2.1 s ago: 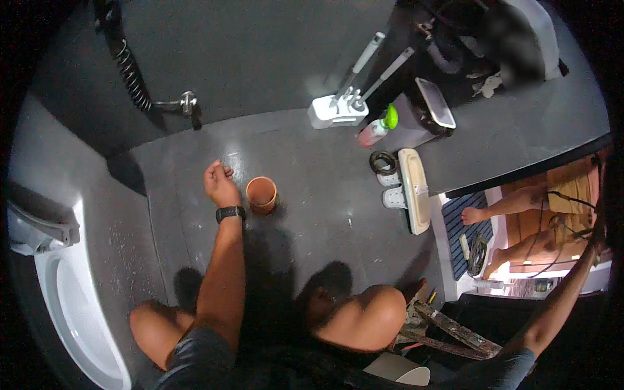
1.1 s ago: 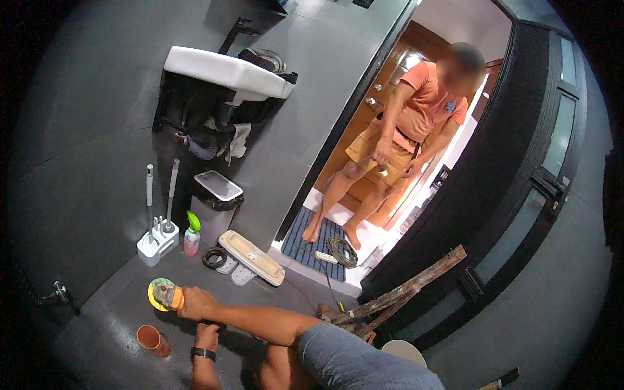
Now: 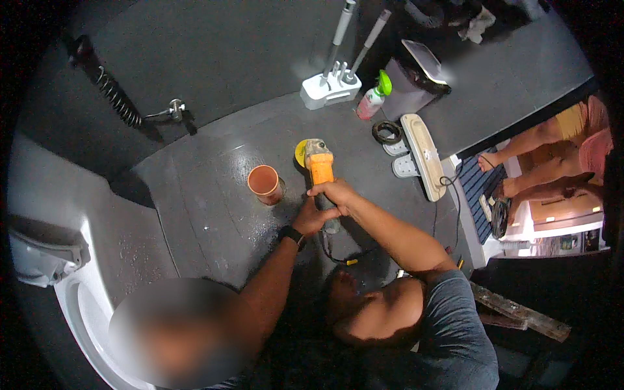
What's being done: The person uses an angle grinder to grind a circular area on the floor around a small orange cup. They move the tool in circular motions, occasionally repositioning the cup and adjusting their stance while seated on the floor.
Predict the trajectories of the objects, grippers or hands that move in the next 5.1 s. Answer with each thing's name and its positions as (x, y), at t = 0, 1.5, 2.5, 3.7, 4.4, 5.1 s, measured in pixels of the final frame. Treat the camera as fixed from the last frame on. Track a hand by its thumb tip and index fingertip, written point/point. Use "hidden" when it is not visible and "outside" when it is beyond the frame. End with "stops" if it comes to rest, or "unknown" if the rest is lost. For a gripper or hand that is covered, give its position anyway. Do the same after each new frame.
orange angle grinder with yellow disc: (322, 174) (341, 185) (333, 180) (341, 164) (357, 155) (357, 147)
left hand: (340, 209)/(323, 187) (357, 239)/(339, 221) (341, 236)/(333, 218) (336, 223)/(326, 199) (363, 196)/(350, 166) (353, 204)/(341, 180)
right hand: (310, 190)/(315, 186) (331, 199)/(338, 196) (324, 197)/(333, 197) (325, 176)/(331, 176) (347, 145)/(342, 152) (342, 152)/(341, 154)

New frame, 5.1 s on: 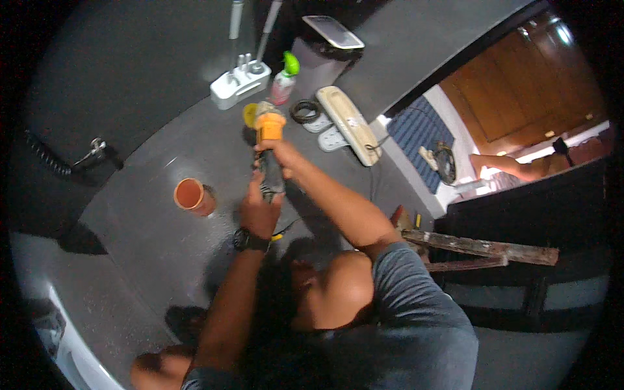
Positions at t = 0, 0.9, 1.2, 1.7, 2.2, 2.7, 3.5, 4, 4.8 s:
orange angle grinder with yellow disc: (269, 136) (283, 121) (293, 131) (283, 137) (287, 138) (289, 128) (295, 129) (291, 131) (299, 158)
left hand: (279, 194)/(260, 174) (315, 187)/(289, 170) (329, 196)/(301, 180) (320, 193)/(293, 177) (320, 198)/(295, 181) (317, 192)/(292, 174) (321, 193)/(299, 173) (318, 195)/(296, 177) (325, 225)/(300, 193)
right hand: (256, 146)/(257, 148) (274, 142)/(282, 137) (286, 153)/(295, 148) (281, 156)/(286, 151) (283, 159)/(289, 153) (283, 150)/(289, 145) (288, 149)/(296, 147) (287, 152)/(293, 149) (295, 179)/(309, 178)

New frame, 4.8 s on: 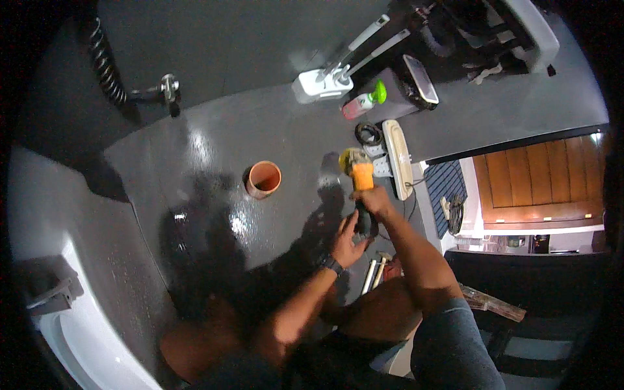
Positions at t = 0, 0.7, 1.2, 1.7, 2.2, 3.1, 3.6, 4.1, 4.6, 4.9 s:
orange angle grinder with yellow disc: (363, 180) (337, 160) (361, 173) (346, 161) (348, 160) (346, 184) (303, 215) (295, 218) stops
left hand: (367, 242)/(357, 211) (349, 220)/(331, 188) (363, 232)/(353, 200) (343, 220)/(337, 191) (340, 220)/(336, 190) (345, 229)/(333, 210) (316, 218)/(304, 217) (307, 219)/(299, 219) stops
right hand: (353, 195)/(361, 198) (329, 175)/(331, 173) (350, 187)/(353, 188) (333, 175)/(341, 178) (336, 172)/(342, 175) (339, 199)/(346, 192) (307, 226)/(307, 219) (299, 229)/(297, 222) stops

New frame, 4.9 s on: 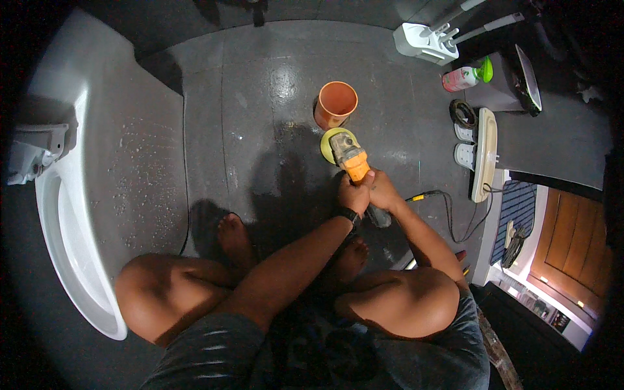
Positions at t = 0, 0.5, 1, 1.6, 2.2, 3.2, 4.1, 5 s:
orange angle grinder with yellow disc: (357, 168) (356, 168) (356, 166) (359, 163) (355, 155) (362, 136) (363, 124) (370, 179)
left hand: (371, 171)/(362, 170) (370, 172)/(358, 170) (371, 171)/(359, 169) (376, 168)/(364, 168) (368, 160)/(360, 158) (376, 140)/(368, 142) (376, 126)/(364, 125) (388, 183)/(367, 181)
right hand: (356, 181)/(356, 175) (356, 181)/(357, 175) (356, 180)/(357, 174) (359, 175)/(361, 169) (360, 171)/(359, 164) (366, 150)/(366, 150) (369, 133)/(367, 131) (372, 192)/(371, 178)

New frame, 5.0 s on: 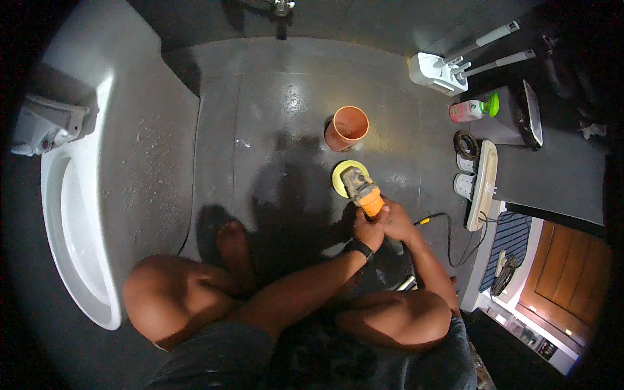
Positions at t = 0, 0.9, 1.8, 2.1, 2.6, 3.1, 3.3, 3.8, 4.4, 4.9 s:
orange angle grinder with yellow disc: (371, 201) (344, 185) (348, 187) (347, 187) (340, 185) (331, 180) (332, 178) (326, 173) (315, 159) (357, 209)
left hand: (387, 207)/(367, 203) (357, 191)/(346, 189) (362, 192)/(351, 188) (362, 192)/(350, 187) (356, 190)/(342, 185) (346, 187)/(332, 182) (346, 185)/(331, 180) (339, 180)/(324, 173) (329, 169)/(317, 169) (377, 214)/(360, 203)
right hand: (371, 214)/(371, 201) (345, 201)/(345, 190) (348, 199)/(347, 190) unknown

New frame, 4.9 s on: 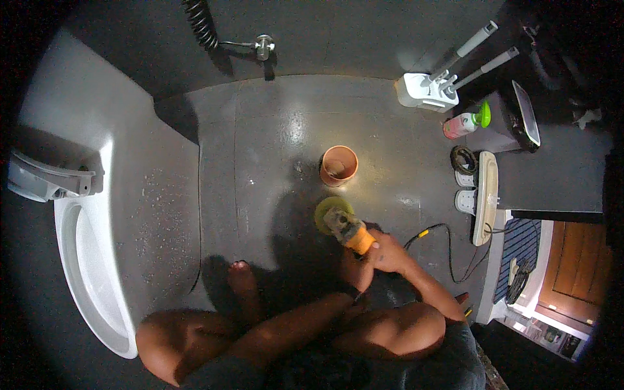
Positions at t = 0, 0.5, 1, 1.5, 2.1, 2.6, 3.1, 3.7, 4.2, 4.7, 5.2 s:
orange angle grinder with yellow disc: (360, 241) (382, 178) (358, 162) (361, 164) (363, 165) (360, 161) (351, 156) (342, 149) (357, 141) (380, 236) (304, 199)
left hand: (379, 245)/(363, 235) (395, 183)/(383, 178) (374, 166)/(365, 167) (372, 167)/(367, 168) (378, 167)/(360, 169) (374, 162)/(358, 166) (366, 155)/(351, 160) (358, 143)/(348, 152) (371, 138)/(360, 144) (395, 244)/(384, 232) (316, 199)/(310, 198)
right hand: (366, 252)/(363, 235) (386, 185)/(384, 181) (362, 177)/(363, 171) (360, 178)/(361, 174) (369, 175)/(367, 170) (368, 171)/(368, 168) (367, 166)/(362, 158) (363, 155)/(358, 151) (369, 146)/(368, 143) (386, 250)/(386, 235) (306, 212)/(312, 206)

